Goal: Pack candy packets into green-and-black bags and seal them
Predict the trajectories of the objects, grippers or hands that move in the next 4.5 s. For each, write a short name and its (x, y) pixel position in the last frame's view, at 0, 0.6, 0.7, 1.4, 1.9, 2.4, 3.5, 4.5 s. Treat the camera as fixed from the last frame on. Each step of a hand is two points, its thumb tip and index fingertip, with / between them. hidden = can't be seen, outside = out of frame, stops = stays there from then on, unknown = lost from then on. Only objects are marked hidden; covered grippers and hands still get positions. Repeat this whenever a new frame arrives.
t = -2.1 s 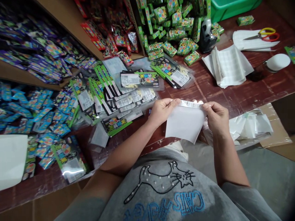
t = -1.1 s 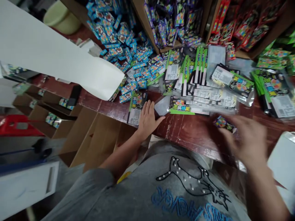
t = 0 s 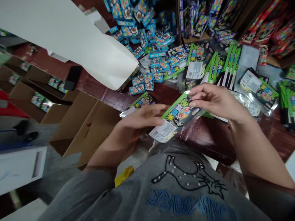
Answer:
green-and-black bag: (176, 117) (189, 120) (191, 125) (196, 115) (202, 116) stops
blue candy packet: hidden hidden hidden hidden (156, 77) (199, 101) (227, 134) hidden
purple candy packet: hidden hidden hidden hidden (217, 33) (273, 58) (235, 137) (235, 137)
left hand: (169, 126)/(171, 122) (191, 123)/(195, 122) (193, 134)/(196, 128) (191, 111)/(187, 102) (149, 85)/(155, 87) (190, 109)/(205, 90) (236, 120)/(252, 106) (265, 135)/(269, 123)
right hand: (190, 105)/(188, 95) (201, 121)/(201, 118) (206, 129)/(200, 125) (204, 111)/(202, 115) (217, 41)/(221, 36) outside/(279, 50) (285, 115)/(271, 105) outside/(270, 149)

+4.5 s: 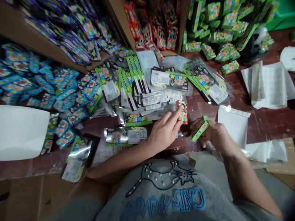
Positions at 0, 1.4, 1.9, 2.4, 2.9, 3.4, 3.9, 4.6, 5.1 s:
green-and-black bag: (126, 135) (131, 147) (131, 145) (133, 145) (134, 147) (135, 145) (138, 142) stops
purple candy packet: (175, 129) (175, 129) (175, 129) (175, 129) (175, 129) (169, 140) (160, 136) hidden hidden
red candy packet: (182, 112) (179, 130) (179, 130) (179, 130) (179, 130) (179, 132) (178, 133) (167, 138) (162, 138)
green candy packet: (200, 128) (203, 136) stops
left hand: (180, 121)/(181, 108) (144, 153)/(145, 135) (144, 154)/(143, 134) (147, 153)/(144, 135) (147, 155)/(145, 136) (149, 152)/(147, 134) (150, 150)/(149, 132) (149, 148)/(148, 130) (152, 149)/(151, 131)
right hand: (204, 118)/(196, 126) (157, 154)/(151, 142) (161, 151)/(155, 142) (155, 155)/(152, 140) (155, 157)/(152, 140) (172, 148)/(164, 135) (175, 150)/(167, 121) (168, 148)/(162, 132) (164, 149)/(157, 133)

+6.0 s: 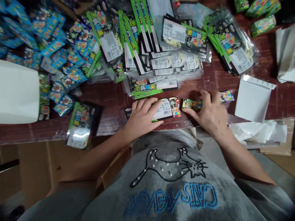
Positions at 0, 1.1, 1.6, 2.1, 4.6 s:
green-and-black bag: (150, 110) (167, 108) (177, 107) (165, 112) (207, 119)
green candy packet: (192, 105) hidden (180, 79) hidden hidden
left hand: (160, 121)/(161, 101) (170, 102)/(167, 99) (180, 102)/(172, 102) (166, 105)/(157, 89) (222, 106)/(219, 108)

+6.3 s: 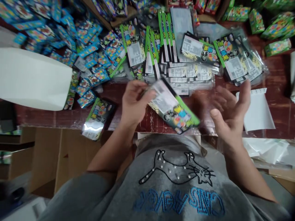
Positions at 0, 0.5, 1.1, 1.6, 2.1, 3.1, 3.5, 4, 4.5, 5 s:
green-and-black bag: (171, 106) (174, 119) (172, 124) (174, 126) (174, 127) (136, 119) (92, 120) (86, 121) stops
green-and-black bag: hidden hidden hidden hidden hidden hidden (161, 91) (160, 94) (145, 90) (152, 106)
green-and-black bag: hidden hidden hidden hidden hidden hidden hidden (141, 66) (124, 80) (126, 101)
left hand: (160, 95)/(152, 90) (168, 118)/(161, 98) (168, 120)/(163, 108) (170, 111)/(169, 109) (172, 113)/(172, 111) (120, 106)/(119, 97) (88, 95)/(84, 89) (149, 76)/(140, 70) (115, 82)/(120, 73) (148, 110)/(154, 101)
right hand: (202, 113)/(230, 83) (188, 112)/(212, 85) (182, 116)/(192, 90) (182, 116)/(196, 88) (184, 113)/(195, 86) (157, 107)/(147, 90) (158, 86)/(156, 82) (158, 110)/(150, 110) (131, 77)/(118, 55) (157, 107)/(164, 104)

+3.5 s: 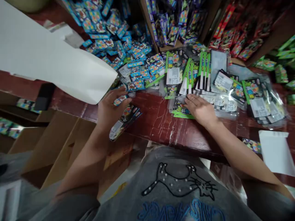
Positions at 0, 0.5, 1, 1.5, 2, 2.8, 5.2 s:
green-and-black bag: (187, 109) (189, 113) (187, 110) (186, 124) (187, 122) (192, 120) (190, 119)
green-and-black bag: hidden (172, 83) (158, 92) (154, 110) stops
left hand: (132, 99)/(129, 94) (181, 94)/(175, 88) (165, 98)/(167, 90) (184, 127)/(188, 119) (191, 123)/(191, 119) (181, 125)/(180, 116) unknown
right hand: (186, 104)/(184, 100) (184, 126)/(177, 125) (180, 98)/(177, 80) (197, 128)/(200, 126) (198, 121)/(197, 120) (197, 119)/(199, 117) (286, 105)/(277, 98)

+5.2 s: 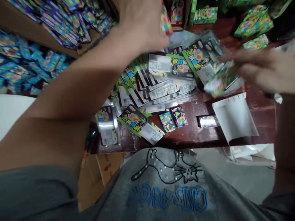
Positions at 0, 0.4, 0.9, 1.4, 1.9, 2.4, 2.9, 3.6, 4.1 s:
green-and-black bag: (141, 124) (141, 124) (141, 124) (141, 124) (136, 134) (139, 142) (133, 146) (135, 141) (136, 143)
blue candy packet: (167, 122) (167, 122) (167, 122) (167, 122) (167, 122) (164, 126) (165, 130) (168, 136) (160, 134)
red candy packet: hidden (197, 111) (191, 112) (194, 112) (189, 112) stops
green candy packet: (219, 83) (201, 102) (205, 107) (203, 111) (201, 112) (198, 111) stops
right hand: (229, 68)/(222, 61) (198, 102)/(195, 95) (201, 115)/(198, 91) (207, 118)/(208, 107) (201, 117)/(196, 98) (168, 137)/(158, 119) unknown

